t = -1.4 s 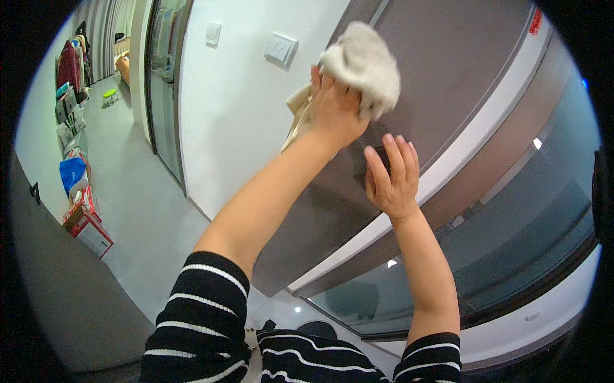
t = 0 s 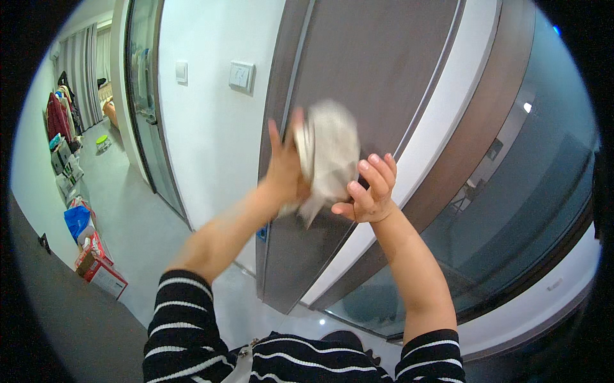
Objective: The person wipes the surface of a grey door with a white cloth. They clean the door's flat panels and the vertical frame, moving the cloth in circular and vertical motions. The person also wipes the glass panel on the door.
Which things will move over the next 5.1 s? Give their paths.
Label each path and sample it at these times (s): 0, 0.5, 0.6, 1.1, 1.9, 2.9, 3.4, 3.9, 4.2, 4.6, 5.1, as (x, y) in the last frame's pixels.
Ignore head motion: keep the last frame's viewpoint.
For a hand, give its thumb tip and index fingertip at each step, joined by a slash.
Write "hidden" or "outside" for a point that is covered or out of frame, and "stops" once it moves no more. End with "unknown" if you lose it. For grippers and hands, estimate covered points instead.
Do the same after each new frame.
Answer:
white cloth: (327, 153) (308, 202) (310, 254) (301, 160) (273, 232) (249, 230) (257, 215) (261, 151) (249, 214) (268, 187) (259, 192)
left hand: (325, 173)/(329, 134) (330, 219)/(323, 190) (316, 261)/(314, 237) (329, 187)/(310, 154) (300, 234)/(291, 223) (273, 235)/(264, 220) (271, 219)/(263, 207) (276, 163)/(273, 147) (260, 216)/(258, 211) (273, 205)/(275, 190) (261, 213)/(268, 195)
right hand: (334, 213)/(342, 184) (326, 213)/(331, 182) (327, 208)/(332, 179) (333, 196)/(338, 168) (340, 199)/(349, 175) (347, 198)/(354, 171) (342, 180)/(345, 160) (331, 178)/(332, 165) (294, 198)/(294, 186) (281, 194)/(281, 179) (276, 196)/(278, 179)

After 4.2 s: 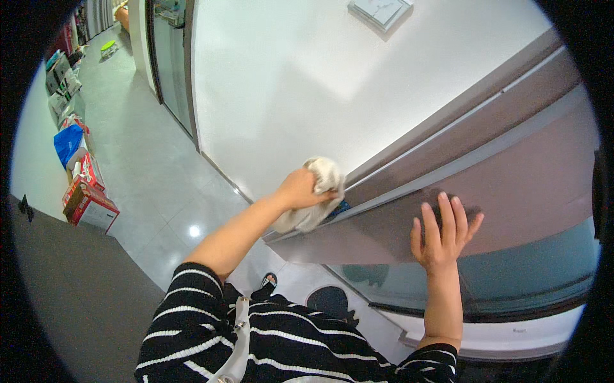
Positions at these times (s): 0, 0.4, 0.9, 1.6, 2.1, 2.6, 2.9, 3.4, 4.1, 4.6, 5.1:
white cloth: (319, 187) (361, 165) (353, 173) (310, 223) (303, 231) (317, 230) (303, 235) (346, 246) (379, 216) hidden (502, 141)
left hand: (336, 196)/(329, 184) (366, 196)/(369, 172) (354, 207)/(364, 181) (313, 242)/(317, 221) (306, 250)/(307, 236) (328, 246)/(326, 233) (317, 249)/(312, 241) (345, 267)/(358, 251) (395, 228)/(419, 219) unknown
right hand: (421, 221)/(427, 207) (404, 207)/(418, 193) (398, 208)/(414, 192) (394, 211)/(408, 196) (381, 223)/(390, 209) (352, 249)/(356, 236) (369, 259)/(373, 247) (367, 280)/(377, 257) (411, 253)/(431, 227) (531, 180)/(581, 179) (510, 175)/(523, 160)

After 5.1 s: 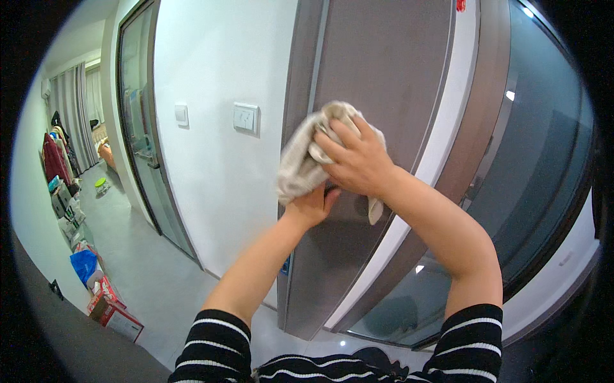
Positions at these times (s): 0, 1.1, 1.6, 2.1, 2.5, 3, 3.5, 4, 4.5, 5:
white cloth: (319, 148) (369, 46) (431, 0) (395, 54) (333, 68) outside (332, 1) (300, 33) outside (409, 48)
left hand: (338, 192)/(326, 162) (328, 195)/(317, 165) (332, 196)/(319, 165) (329, 197)/(315, 166) (325, 178)/(319, 147) (330, 172)/(325, 134) (331, 171)/(326, 134) (328, 170)/(324, 133) (328, 170)/(324, 132) (332, 149)/(325, 112)
right hand: (326, 163)/(320, 147) (379, 76)/(368, 53) (427, 26)/(431, 11) (404, 73)/(396, 59) (311, 92)/(323, 76) outside (329, 20)/(323, 5) (304, 47)/(298, 30) outside (412, 62)/(406, 38)

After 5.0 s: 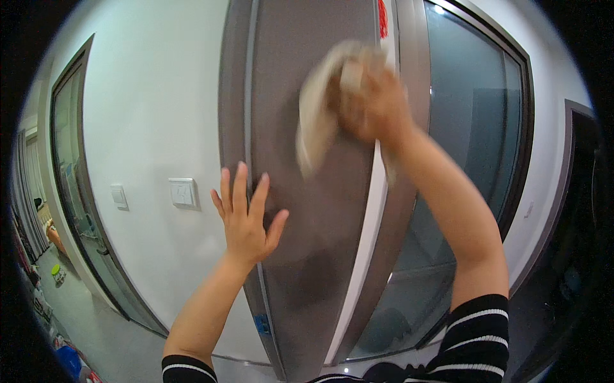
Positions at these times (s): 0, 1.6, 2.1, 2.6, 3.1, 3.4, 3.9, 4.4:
white cloth: (338, 91) (364, 83) (325, 280) (281, 159) (234, 121) (247, 233) (283, 170) (348, 156)
left hand: (280, 212)/(265, 178) (317, 200)/(286, 163) (295, 290)/(297, 262) (244, 227)/(223, 211) (241, 254)/(239, 240) (247, 256)/(240, 240) (244, 238)/(223, 221) (292, 240)/(268, 211)
right hand: (341, 104)/(334, 82) (368, 81)/(377, 63) (332, 295)/(324, 287) (279, 198)/(270, 170) (245, 135)/(233, 115) (256, 264)/(248, 257) (282, 201)/(273, 174) (354, 169)/(358, 152)

